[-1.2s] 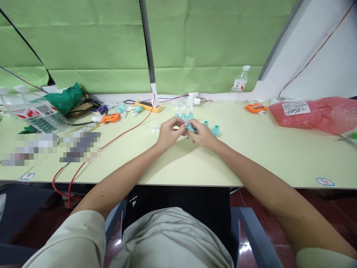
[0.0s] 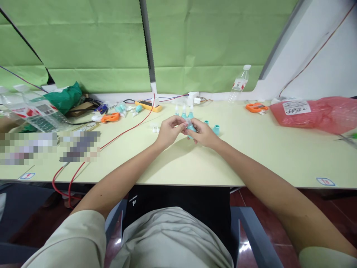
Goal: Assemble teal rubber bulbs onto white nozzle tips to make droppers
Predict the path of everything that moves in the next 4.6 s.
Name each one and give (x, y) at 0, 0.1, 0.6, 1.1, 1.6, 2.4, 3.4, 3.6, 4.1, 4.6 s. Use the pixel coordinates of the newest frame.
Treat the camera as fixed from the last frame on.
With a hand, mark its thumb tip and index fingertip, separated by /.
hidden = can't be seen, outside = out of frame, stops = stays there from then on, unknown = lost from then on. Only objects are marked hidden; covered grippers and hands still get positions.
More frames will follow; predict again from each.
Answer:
teal rubber bulb: (191, 131) (191, 131) (190, 133) (189, 134) (189, 135) (192, 128) (193, 134) (189, 139) stops
clear plastic connector: (189, 123) (188, 123) (188, 123) (188, 124) (188, 125) (190, 124) (194, 126) (191, 131) stops
white nozzle tip: (158, 130) (158, 130) (158, 130) (158, 130) (158, 130) (158, 130) (158, 130) (162, 130) (183, 121) (199, 114)
left hand: (189, 124)/(185, 124) (189, 124)/(186, 124) (190, 123)/(186, 125) (189, 124)/(185, 126) (190, 126)/(186, 128) (190, 126)/(188, 125) (162, 130)/(164, 127) (162, 128)/(164, 130) (181, 122)/(180, 122) (179, 125)/(183, 125)
right hand: (184, 131)/(189, 130) (185, 131)/(187, 129) (186, 131)/(187, 130) (185, 132)/(184, 129) (184, 133)/(184, 130) (186, 131)/(187, 128) (190, 131)/(189, 130) (188, 138)/(188, 135) (194, 117)/(193, 119) (196, 115)/(193, 113)

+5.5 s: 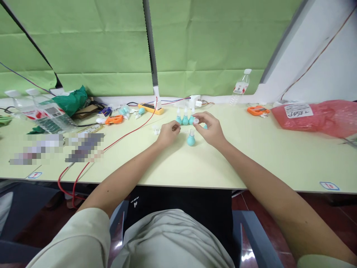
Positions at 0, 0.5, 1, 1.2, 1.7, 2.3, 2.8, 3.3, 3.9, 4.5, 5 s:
white nozzle tip: (196, 121) (192, 125) (190, 126) (189, 126) (189, 127) (188, 127) (187, 128) (189, 126) (188, 128) (197, 122) (192, 130)
left hand: (181, 128)/(181, 128) (189, 126)/(188, 125) (189, 129)/(189, 130) (190, 128)/(189, 129) (187, 128)/(190, 128) (187, 128)/(190, 129) (191, 129)/(187, 129) (192, 127)/(188, 127) (192, 128)/(187, 128) (194, 139)/(191, 132) (195, 139)/(194, 140)
right hand: (194, 124)/(192, 118) (191, 127)/(193, 123) (191, 129)/(191, 126) (191, 129)/(190, 126) (189, 129)/(190, 125) (191, 128)/(190, 128) (191, 129)/(187, 131) (190, 129)/(191, 127) (189, 129)/(190, 131) (196, 124)/(195, 123) (196, 127)/(193, 131)

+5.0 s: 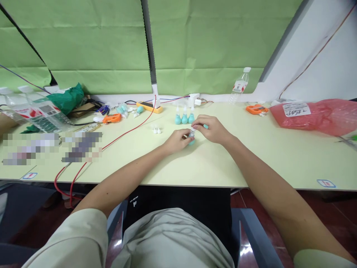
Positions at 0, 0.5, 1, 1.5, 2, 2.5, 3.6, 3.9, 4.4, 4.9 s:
teal rubber bulb: (191, 141) (190, 143) (190, 142) (190, 142) (191, 142) (182, 131) (181, 132) (173, 121) stops
clear plastic connector: (192, 134) (191, 134) (191, 135) (191, 135) (191, 135) (189, 127) (184, 123) (171, 113) hidden hidden
white nozzle tip: (192, 129) (192, 130) (191, 130) (191, 131) (192, 131) (195, 124) (185, 117) (170, 106) hidden hidden
left hand: (194, 138)/(193, 139) (194, 138)/(192, 140) (193, 138)/(192, 141) (193, 138)/(191, 141) (194, 138)/(191, 141) (192, 128)/(191, 129) (189, 124)/(186, 125) (176, 116)/(172, 115) (173, 119)/(169, 117) (173, 120)/(170, 118)
right hand: (195, 126)/(193, 130) (194, 127)/(193, 130) (191, 128)/(192, 130) (194, 129)/(191, 131) (193, 131)/(194, 132) (196, 123)/(196, 122) (195, 120)/(196, 120) (204, 119)/(201, 119) (210, 116)/(207, 117) (209, 117)/(207, 118)

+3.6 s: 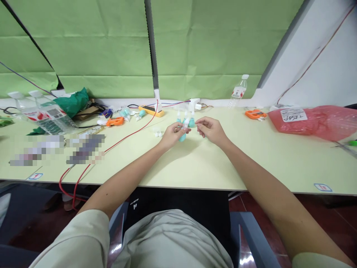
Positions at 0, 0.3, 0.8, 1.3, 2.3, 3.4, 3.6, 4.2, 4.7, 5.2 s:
teal rubber bulb: (182, 136) (174, 125) stops
clear plastic connector: (185, 127) (173, 117) hidden hidden hidden (172, 118) stops
white nozzle tip: (186, 121) (171, 110) hidden hidden hidden (172, 114) stops
left hand: (189, 128)/(187, 129) (177, 120)/(173, 119) (174, 123)/(170, 121) (175, 124)/(171, 121) (174, 123)/(171, 119) (159, 128)/(161, 127) (159, 129)/(161, 128) (161, 131)/(165, 127) (165, 132)/(168, 128) unknown
right hand: (196, 125)/(196, 124) (204, 123)/(202, 123) (210, 120)/(207, 121) (209, 121)/(207, 122) (208, 123)/(205, 123) (204, 129)/(204, 125) (207, 132)/(204, 127) (203, 129)/(201, 126) (201, 131)/(199, 128) (200, 131)/(198, 128)

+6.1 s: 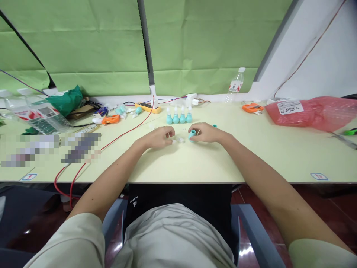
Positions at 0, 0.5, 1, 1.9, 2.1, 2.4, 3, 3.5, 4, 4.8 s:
clear plastic connector: (181, 140) (181, 139) (184, 125) (197, 116) (197, 116) (197, 117) (189, 122) stops
left hand: (171, 141)/(174, 138) (179, 143)/(183, 137) (182, 128)/(185, 125) (182, 130)/(183, 132) (182, 130)/(183, 132) (179, 123)/(180, 124) (183, 122)/(186, 122) (186, 124)/(188, 123) (188, 124)/(187, 122) (190, 125)/(189, 120)
right hand: (191, 139)/(189, 134) (192, 123)/(192, 131) (188, 124)/(187, 127) (196, 120)/(194, 118) (196, 120)/(193, 118) (195, 121)/(194, 118) (190, 127)/(186, 123) (189, 127)/(186, 123) (190, 125)/(186, 123) (191, 124)/(185, 121)

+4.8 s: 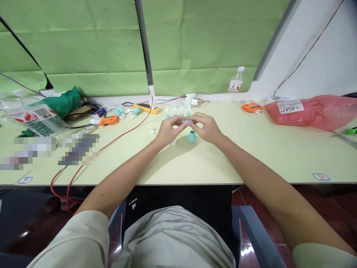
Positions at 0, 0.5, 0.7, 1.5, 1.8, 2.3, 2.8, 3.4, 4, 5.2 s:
teal rubber bulb: (192, 137) (192, 137) (192, 137) (192, 137) (192, 136) (182, 124) (182, 127) (183, 129) (179, 126) (179, 126)
clear plastic connector: (187, 121) (187, 121) (186, 122) (190, 117) (197, 117) (196, 117) (191, 123) (192, 127) (190, 124) (188, 126)
left hand: (189, 125)/(188, 120) (189, 124)/(186, 120) (189, 124)/(184, 122) (187, 123)/(184, 119) (194, 138)/(191, 133) (186, 127)/(186, 127) (187, 129)/(186, 128) (188, 132)/(186, 129) (190, 126)/(186, 124) (185, 124)/(183, 127)
right hand: (190, 124)/(184, 121) (189, 124)/(184, 121) (189, 125)/(183, 122) (189, 122)/(188, 118) (194, 117)/(197, 117) (195, 119)/(193, 114) (190, 125)/(190, 121) (189, 127)/(188, 128) (190, 126)/(188, 126) (188, 122)/(193, 131)

